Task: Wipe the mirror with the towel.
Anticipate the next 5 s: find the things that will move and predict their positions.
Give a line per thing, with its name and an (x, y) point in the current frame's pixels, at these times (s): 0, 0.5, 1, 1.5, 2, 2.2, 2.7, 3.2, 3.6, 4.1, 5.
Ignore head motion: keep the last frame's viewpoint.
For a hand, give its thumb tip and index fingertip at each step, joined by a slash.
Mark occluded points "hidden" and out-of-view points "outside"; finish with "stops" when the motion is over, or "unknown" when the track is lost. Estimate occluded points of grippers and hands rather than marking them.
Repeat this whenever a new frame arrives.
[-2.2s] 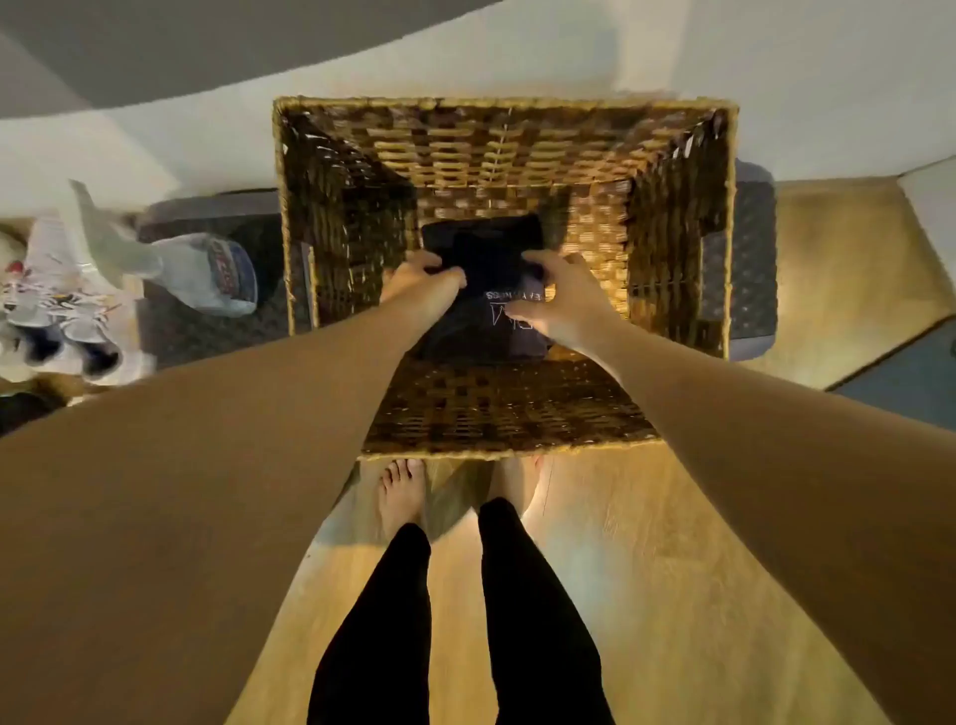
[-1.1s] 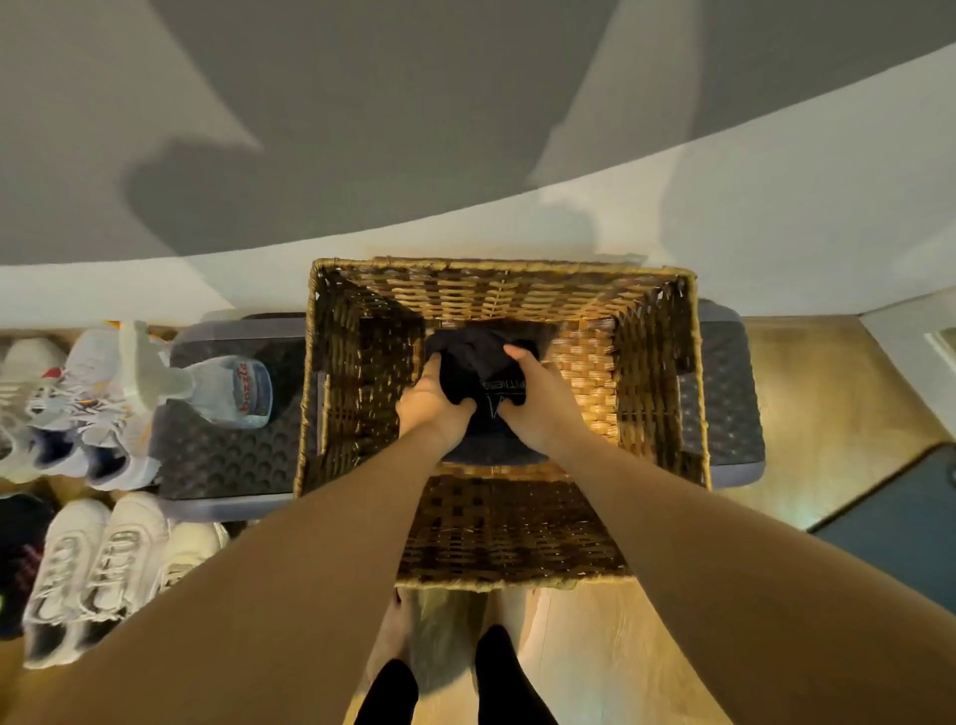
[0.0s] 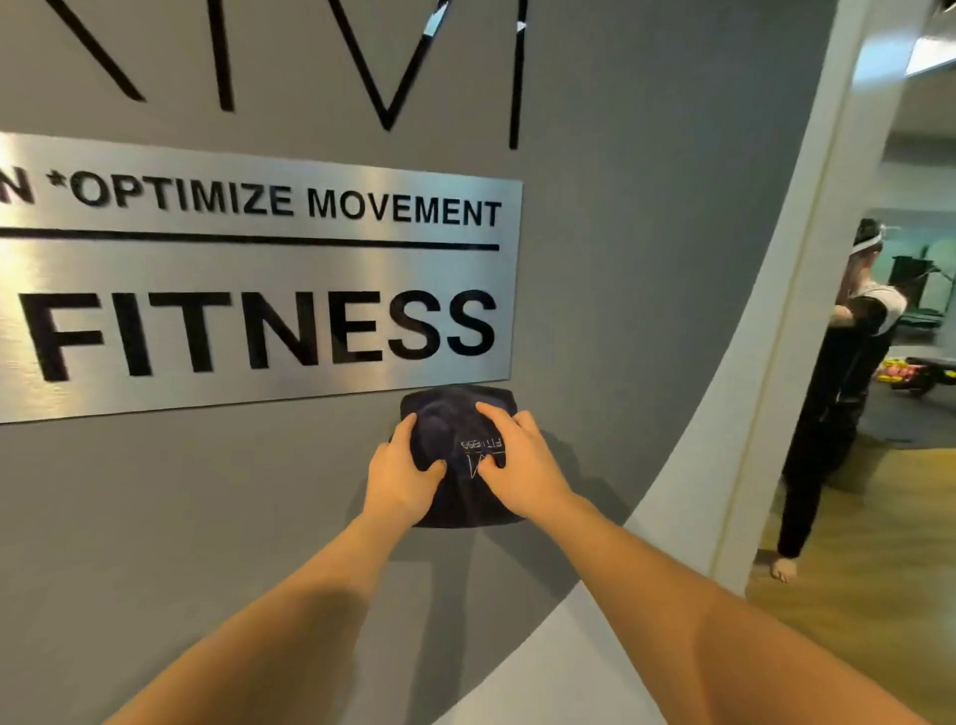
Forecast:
dark navy towel: (460, 456) (661, 337) (866, 257) (943, 229) (902, 213) (902, 209) (904, 206) (932, 98) outside outside outside
left hand: (442, 462)/(411, 415) (648, 338)/(614, 286) (843, 263)/(820, 213) (917, 232)/(898, 188) (881, 218)/(872, 182) (896, 208)/(900, 168) (890, 200)/(896, 165) (931, 83)/(936, 45) outside outside outside
right hand: (487, 456)/(482, 401) (699, 335)/(701, 277) (907, 266)/(914, 208) outside (895, 226)/(933, 178) (899, 213)/(935, 162) (898, 206)/(916, 165) (938, 92)/(954, 45) outside outside outside

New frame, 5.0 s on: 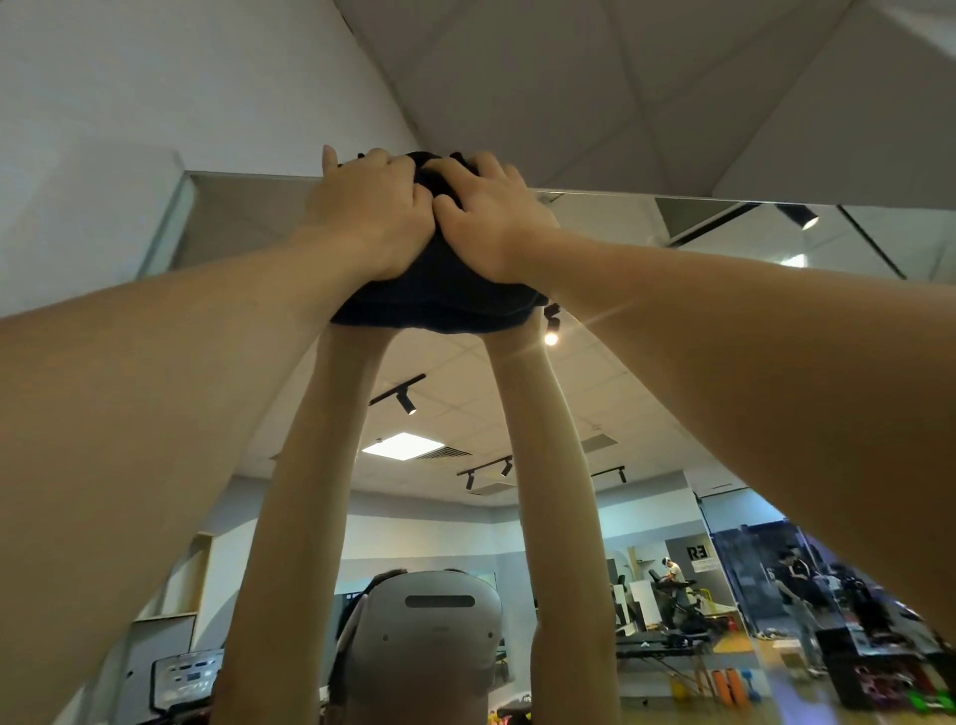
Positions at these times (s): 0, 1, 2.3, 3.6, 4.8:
dark navy towel: (439, 250) (727, 257) (864, 312) (618, 310) (273, 293)
left hand: (408, 182)/(401, 186) (727, 202)/(690, 203) (863, 277)/(825, 243) (599, 268)/(585, 230) (225, 255)/(244, 214)
right hand: (440, 191)/(427, 159) (745, 213)/(717, 186) (892, 282)/(861, 239) (635, 275)/(624, 230) (262, 256)/(286, 216)

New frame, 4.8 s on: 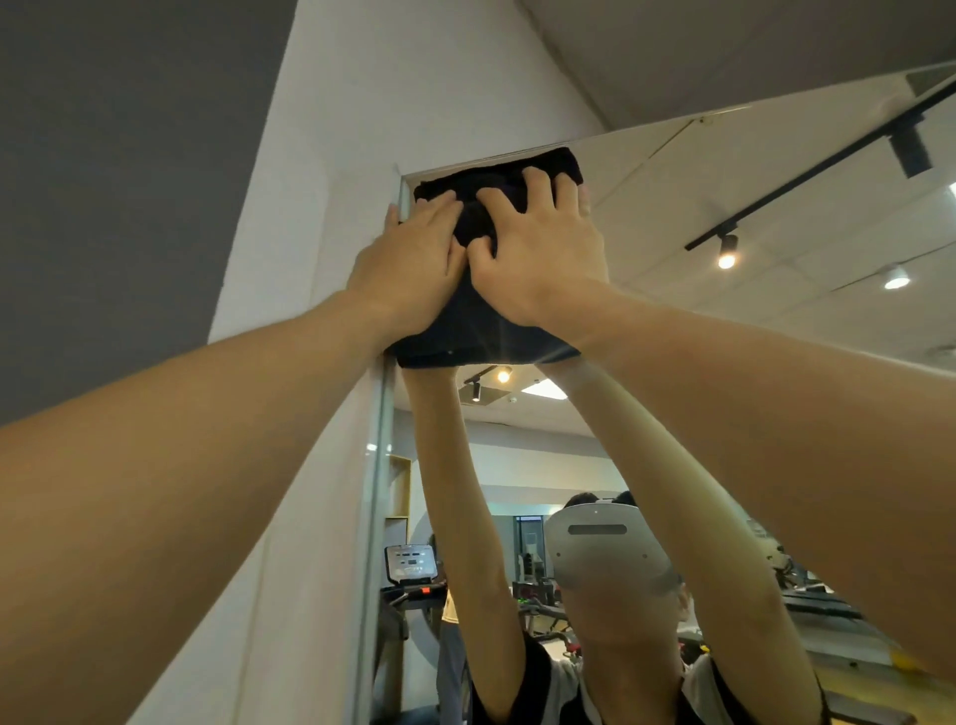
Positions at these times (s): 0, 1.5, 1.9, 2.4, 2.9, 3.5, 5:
dark navy towel: (485, 262) (480, 369) (529, 368) (665, 353) (920, 311) outside outside
left hand: (452, 237)/(456, 200) (456, 358)/(441, 301) (506, 354)/(483, 296) (655, 337)/(606, 275) (946, 292)/(854, 233) outside outside
right hand: (480, 234)/(488, 194) (482, 357)/(481, 293) (538, 352)/(531, 286) (688, 334)/(661, 262) outside/(930, 208) outside outside

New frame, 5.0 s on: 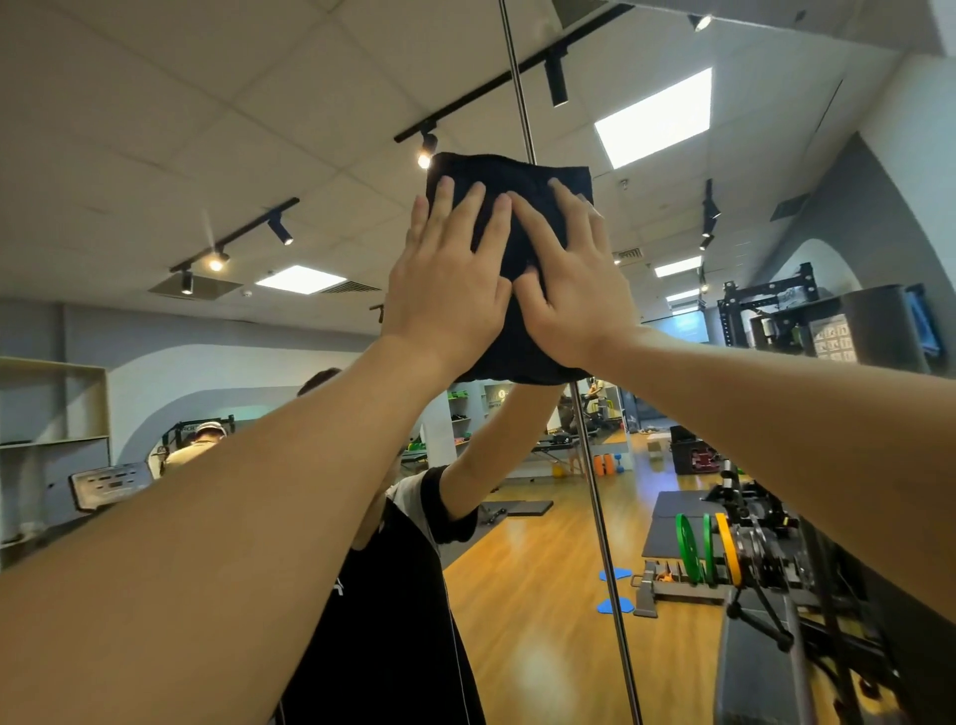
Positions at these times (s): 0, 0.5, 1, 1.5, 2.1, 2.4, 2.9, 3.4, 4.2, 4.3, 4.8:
dark navy towel: (509, 269) (396, 281) (213, 290) (2, 299) outside outside outside outside outside outside (56, 433)
left hand: (500, 264)/(492, 195) (359, 279)/(368, 209) (146, 284)/(182, 206) outside outside outside outside outside outside outside (40, 464)/(2, 354)
right hand: (524, 266)/(517, 193) (402, 278)/(404, 199) (216, 288)/(230, 199) outside/(15, 192) outside outside outside outside outside outside (49, 445)/(67, 336)

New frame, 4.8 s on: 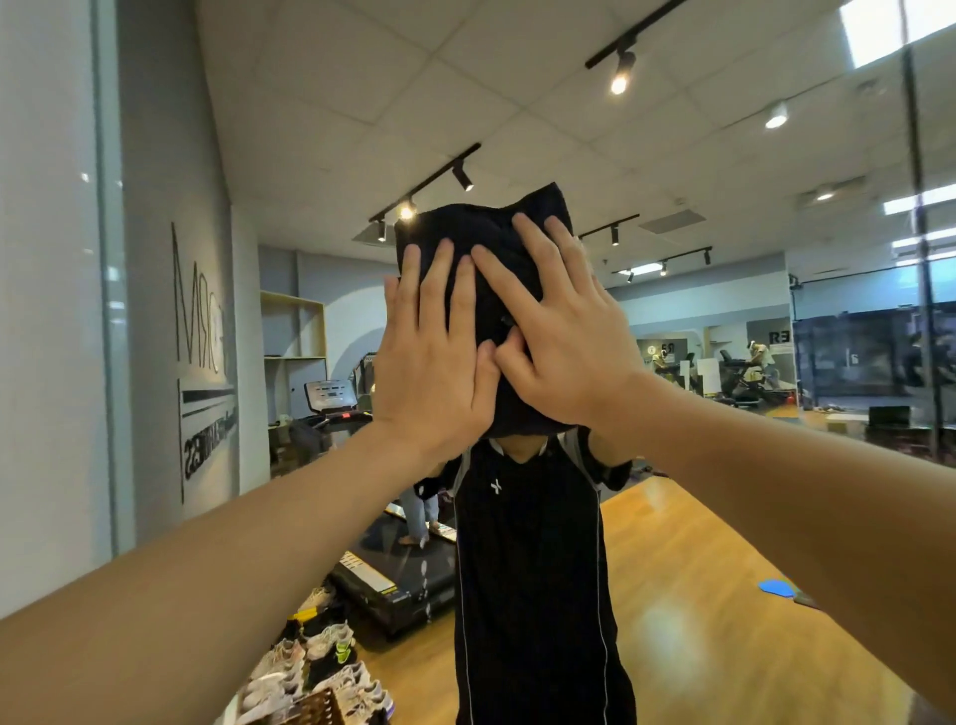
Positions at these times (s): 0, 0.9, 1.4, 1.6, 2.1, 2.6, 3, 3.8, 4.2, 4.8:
dark navy towel: (488, 317) (771, 297) (858, 296) (862, 306) (881, 383) (816, 399) (726, 412) (518, 429) (404, 437) (235, 456)
left hand: (483, 338)/(456, 259) (780, 315)/(747, 235) (866, 316)/(833, 234) (865, 327)/(835, 247) (867, 410)/(850, 328) (779, 423)/(779, 341) (687, 435)/(689, 354) (471, 452)/(475, 372) (358, 459)/(363, 380) (191, 478)/(202, 400)
right hand: (493, 324)/(492, 246) (797, 305)/(783, 221) (887, 305)/(870, 221) (883, 317)/(871, 236) (895, 398)/(888, 315) (825, 413)/(818, 329) (731, 427)/(728, 340) (517, 445)/(512, 361) (396, 454)/(399, 370) (221, 474)/(234, 390)

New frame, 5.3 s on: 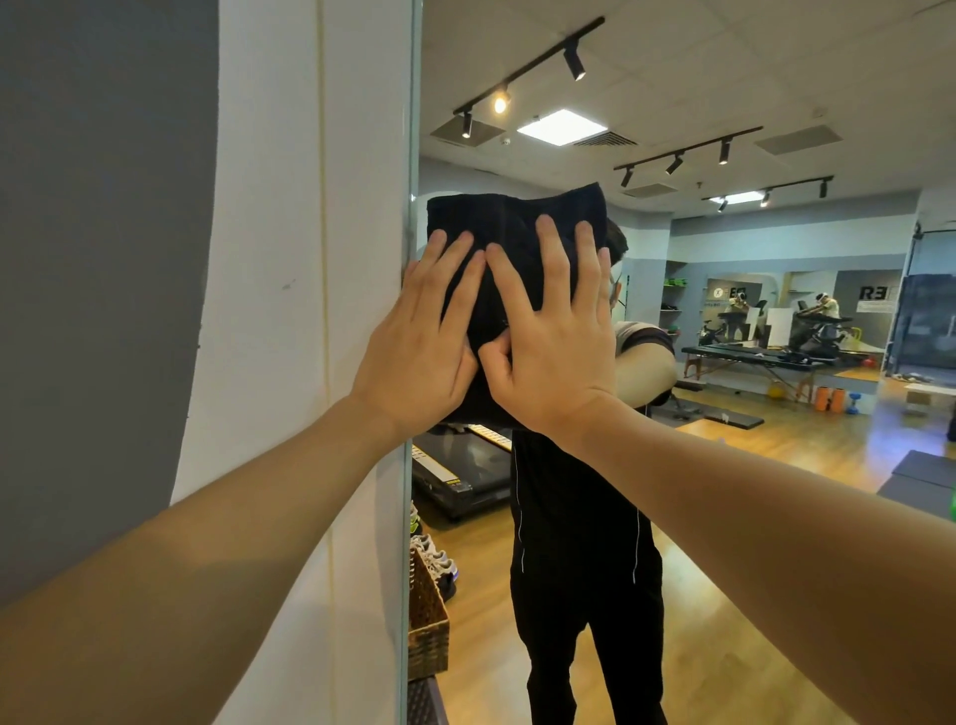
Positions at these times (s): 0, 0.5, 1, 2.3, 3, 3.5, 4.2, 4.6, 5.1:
dark navy towel: (503, 309) (479, 387) (484, 407) (864, 288) (706, 435) outside outside outside outside
left hand: (463, 326)/(471, 250) (455, 403)/(446, 338) (455, 431)/(450, 360) (833, 305)/(839, 214) (695, 466)/(682, 385) outside outside outside outside
right hand: (498, 324)/(505, 242) (476, 406)/(482, 331) (487, 426)/(488, 354) (851, 287)/(880, 204) (722, 452)/(720, 380) outside outside outside outside

